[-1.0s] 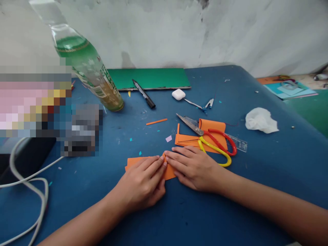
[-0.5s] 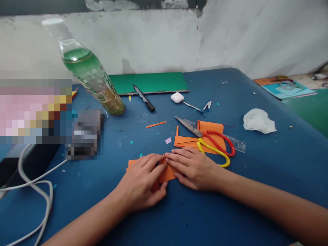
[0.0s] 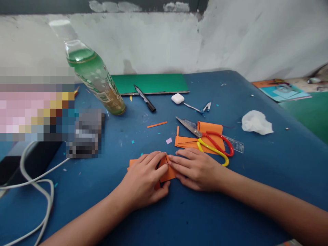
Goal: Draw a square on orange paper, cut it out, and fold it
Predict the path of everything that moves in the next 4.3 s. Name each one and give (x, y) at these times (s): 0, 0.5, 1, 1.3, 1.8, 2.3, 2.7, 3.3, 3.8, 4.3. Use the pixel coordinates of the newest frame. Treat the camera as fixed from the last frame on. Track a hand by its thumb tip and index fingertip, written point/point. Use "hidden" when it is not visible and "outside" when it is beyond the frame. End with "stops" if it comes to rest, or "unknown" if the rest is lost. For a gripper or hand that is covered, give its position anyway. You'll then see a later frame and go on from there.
small folded orange paper: (169, 169) (171, 171) (167, 169) (168, 170) (168, 165) stops
left hand: (167, 181)/(169, 167) (165, 182)/(168, 169) (170, 192)/(166, 173) (167, 185)/(164, 174) (164, 176)/(164, 176) (162, 170)/(163, 169) (163, 171)/(168, 167) (164, 181)/(170, 169) (160, 179)/(170, 169) (155, 182)/(164, 173)
right hand: (177, 173)/(168, 163) (183, 176)/(175, 168) (174, 166)/(161, 155) (176, 165)/(163, 155) (176, 171)/(176, 170) (173, 163)/(176, 167) (172, 162)/(177, 166) (173, 164)/(177, 164) (174, 173)/(178, 174) (183, 172)/(187, 175)

